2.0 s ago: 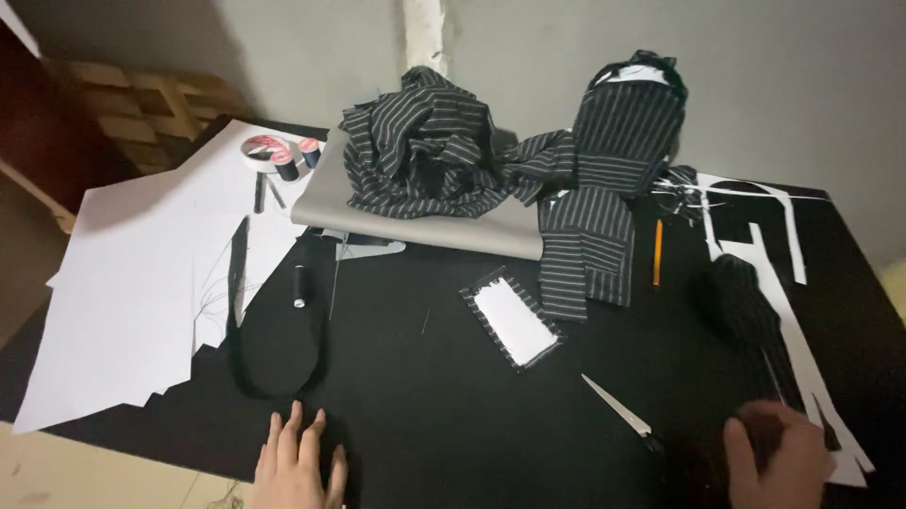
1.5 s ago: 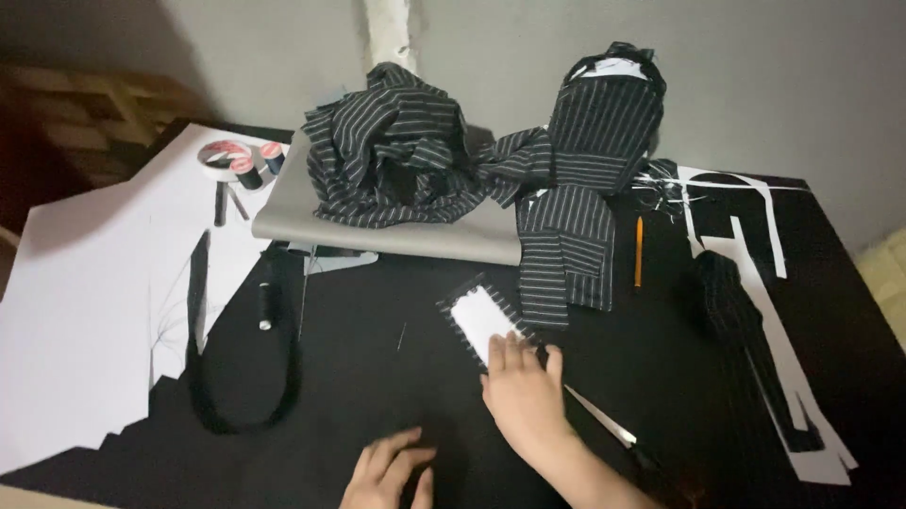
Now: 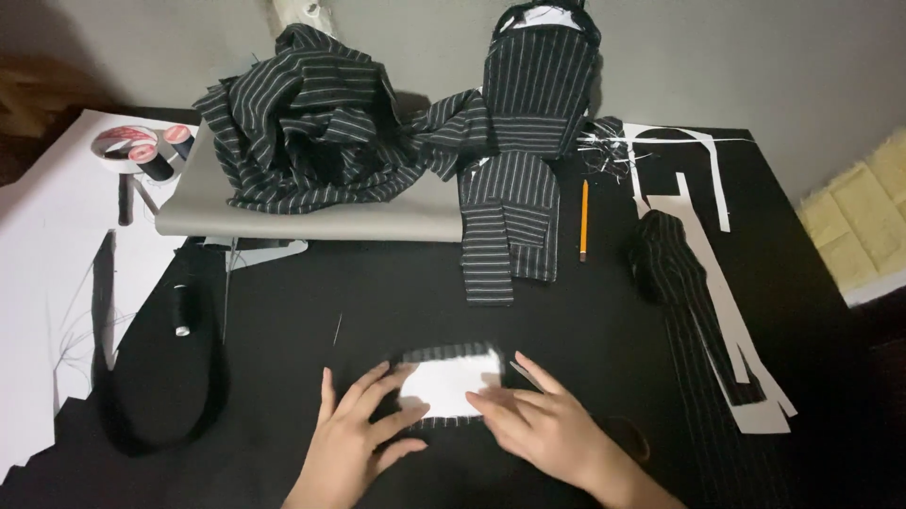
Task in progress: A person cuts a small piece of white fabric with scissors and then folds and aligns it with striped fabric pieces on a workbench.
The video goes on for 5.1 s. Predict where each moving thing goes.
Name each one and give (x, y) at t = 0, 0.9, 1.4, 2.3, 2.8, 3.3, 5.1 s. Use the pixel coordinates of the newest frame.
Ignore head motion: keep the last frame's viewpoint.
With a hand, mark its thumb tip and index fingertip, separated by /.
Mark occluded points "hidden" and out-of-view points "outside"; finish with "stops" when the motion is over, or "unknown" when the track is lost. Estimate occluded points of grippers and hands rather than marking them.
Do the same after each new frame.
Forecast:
rectangular striped fabric piece with white backing: (450, 385) (477, 335) (520, 287) (583, 258) (569, 293) stops
left hand: (424, 446)/(425, 411) (435, 346)/(438, 324) (453, 270)/(455, 260) (480, 148)/(506, 132) unknown
right hand: (489, 416)/(470, 396) (517, 329)/(511, 338) (573, 300)/(576, 313) (637, 272)/(624, 273) outside outside outside

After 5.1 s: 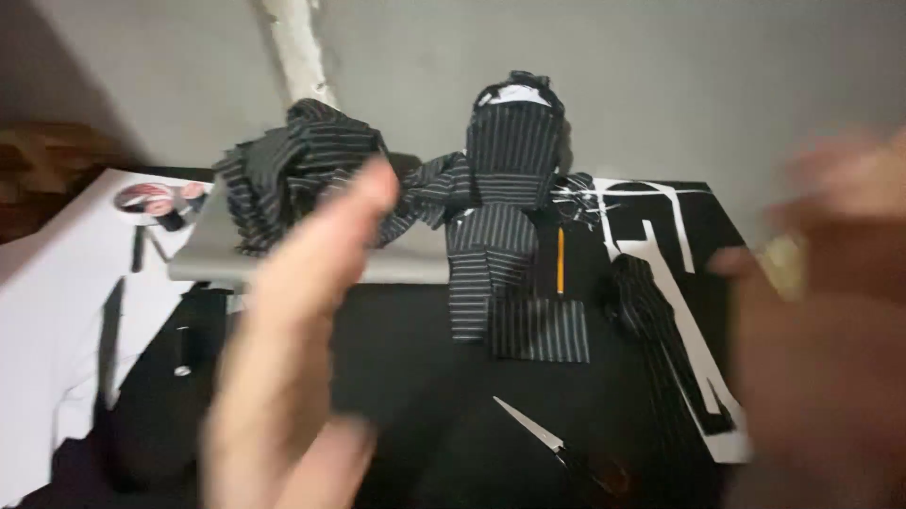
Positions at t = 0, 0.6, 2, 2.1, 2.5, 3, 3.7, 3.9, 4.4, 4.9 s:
rectangular striped fabric piece with white backing: (538, 329) (548, 331) (588, 306) (591, 303) (620, 290) (621, 298) (567, 326) (559, 322) (549, 334) (544, 335)
arched striped fabric panel: (493, 247) (493, 247) (493, 247) (493, 247) (505, 262) (518, 270) (522, 280) (526, 271) (524, 272) (540, 278)
long striped fabric strip: (469, 294) (477, 294) (410, 289) (413, 289) (412, 299) stops
short striped fabric strip: (508, 274) (508, 274) (438, 254) (440, 255) (434, 258) stops
right hand: (834, 253)/(774, 206) (552, 339)/(595, 319) (636, 293)/(621, 299) (640, 292)/(626, 297) (657, 294)/(645, 299) (660, 289)/(648, 302) (603, 308)/(609, 309) (583, 320)/(596, 301) (559, 343)/(560, 309) (551, 340)/(548, 322)

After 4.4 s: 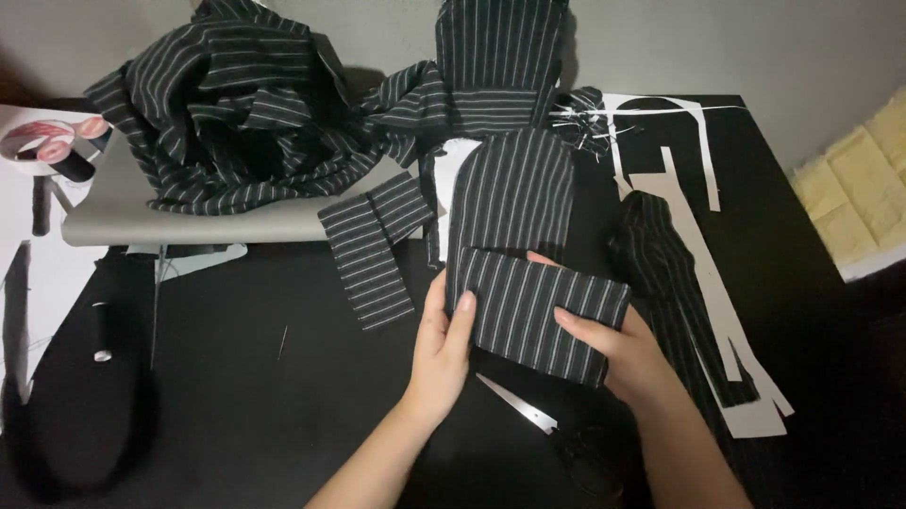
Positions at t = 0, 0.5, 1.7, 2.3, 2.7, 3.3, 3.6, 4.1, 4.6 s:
rectangular striped fabric piece with white backing: (541, 314) (533, 318) (511, 301) (516, 302) (504, 304) (519, 289) (516, 291) (548, 272) (548, 268)
arched striped fabric panel: (508, 229) (529, 240) (507, 234) (506, 240) (489, 250) (472, 250) (476, 249) (462, 240) (462, 240)
left hand: (463, 297)/(461, 259) (468, 301)/(481, 266) (482, 299)/(469, 270) (471, 294)/(475, 273) (463, 299)/(468, 291) (463, 297)/(434, 272) (472, 300)/(451, 272) (445, 290)/(459, 262) (453, 292)/(467, 284)
right hand: (555, 317)/(557, 269) (544, 316)/(541, 288) (570, 282)/(574, 280) (564, 277)/(583, 286) (559, 282)/(573, 267) (527, 296)/(568, 251) (510, 312)/(551, 326) (538, 293)/(549, 286) (538, 291)/(566, 312)

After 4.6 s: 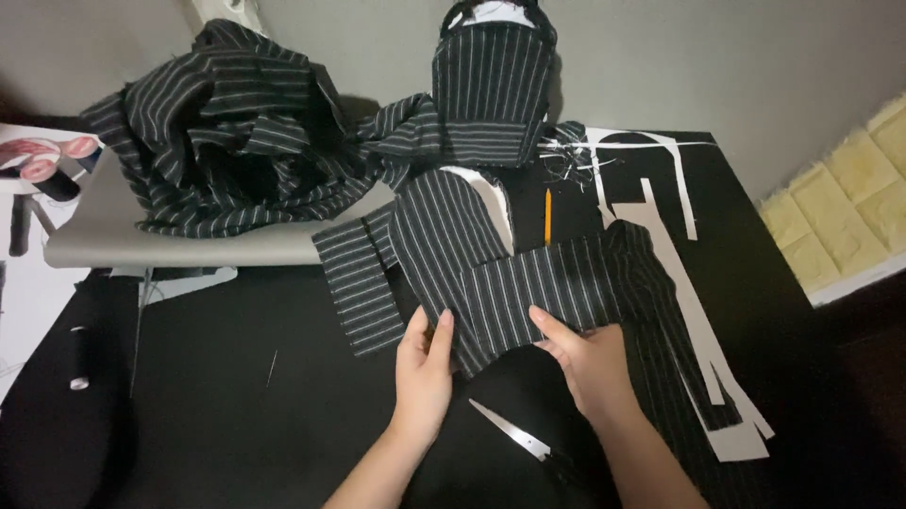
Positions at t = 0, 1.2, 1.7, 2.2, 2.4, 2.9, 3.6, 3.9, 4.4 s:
rectangular striped fabric piece with white backing: (539, 293) (547, 302) (547, 316) (527, 391) (524, 396) (541, 372) (525, 294) stops
arched striped fabric panel: (456, 264) (448, 286) (448, 286) (448, 286) (448, 286) (448, 286) (448, 286) (448, 286) (455, 292)
left hand: (447, 315)/(460, 308) (474, 329)/(478, 337) (469, 326)/(469, 314) (458, 330)/(460, 292) (454, 329)/(465, 307) (480, 338)/(465, 306) (456, 318)/(456, 312) (408, 296)/(420, 293) (436, 349)/(412, 349)
right hand: (530, 315)/(557, 335) (512, 334)/(525, 319) (507, 352)/(512, 317) (518, 353)/(496, 339) (518, 360)/(491, 345) (491, 354)/(527, 327) (488, 348)/(495, 375) (494, 335)/(497, 363) (486, 335)/(498, 356)

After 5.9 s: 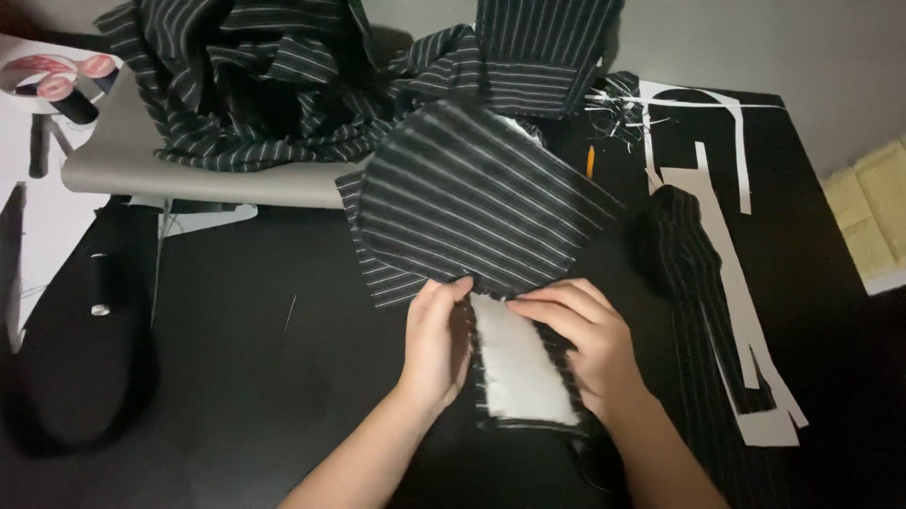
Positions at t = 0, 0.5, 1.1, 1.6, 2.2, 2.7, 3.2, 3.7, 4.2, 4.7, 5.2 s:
rectangular striped fabric piece with white backing: (521, 362) (492, 362) (493, 386) (488, 347) (557, 290) (569, 279) (557, 268) (559, 275) (555, 269) (552, 265) (550, 259)
arched striped fabric panel: (478, 198) (458, 195) (470, 208) (417, 205) (502, 239) (489, 248) (478, 244) stops
left hand: (462, 283)/(464, 298) (455, 282)/(465, 292) (448, 309)/(460, 302) (413, 289)/(430, 286) (469, 293)/(486, 291) (465, 276)/(480, 290) (492, 274)/(477, 250) (495, 289)/(480, 273) (477, 274)/(483, 279) (475, 279)/(483, 278) (494, 295)/(491, 288)
right hand: (540, 335)/(509, 306) (564, 304)/(549, 284) (519, 314)/(526, 314) (516, 397)/(496, 335) (589, 272)/(609, 249) (610, 260)/(644, 242) (597, 268)/(643, 262) (496, 317)/(535, 268) (491, 324)/(504, 297) (500, 332)/(513, 346) (505, 326)/(529, 354)

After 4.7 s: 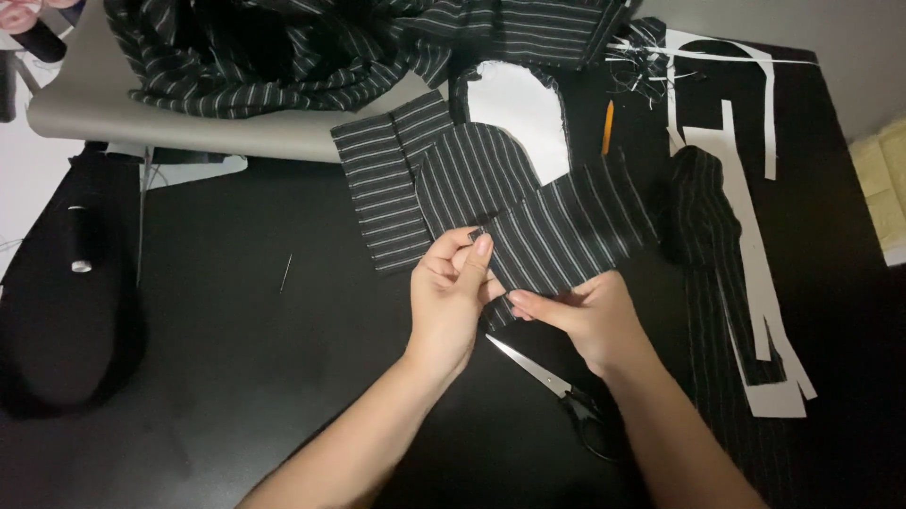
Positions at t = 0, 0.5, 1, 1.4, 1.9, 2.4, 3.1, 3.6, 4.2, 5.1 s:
rectangular striped fabric piece with white backing: (568, 229) (566, 222) (530, 296) (534, 309) (531, 315) (535, 321) (532, 327) (526, 343) (534, 258) (515, 269)
arched striped fabric panel: (483, 202) (483, 202) (483, 202) (483, 202) (483, 202) (483, 202) (483, 202) (483, 202) (483, 202) (494, 224)
left hand: (483, 243)/(492, 241) (502, 261)/(499, 252) (508, 244)/(484, 177) (511, 259)/(516, 232) (519, 264)/(521, 253) (526, 273)/(524, 266) (531, 269)/(532, 238) (527, 262)/(534, 236) (444, 197)/(481, 228) (442, 250)/(424, 279)
right hand: (509, 299)/(522, 314) (515, 293)/(539, 323) (558, 262)/(565, 239) (554, 266)/(564, 245) (551, 268)/(556, 249) (559, 270)/(565, 266) (564, 260)/(576, 299) (566, 271)/(568, 296) (604, 226)/(591, 230) (577, 242)/(590, 240)

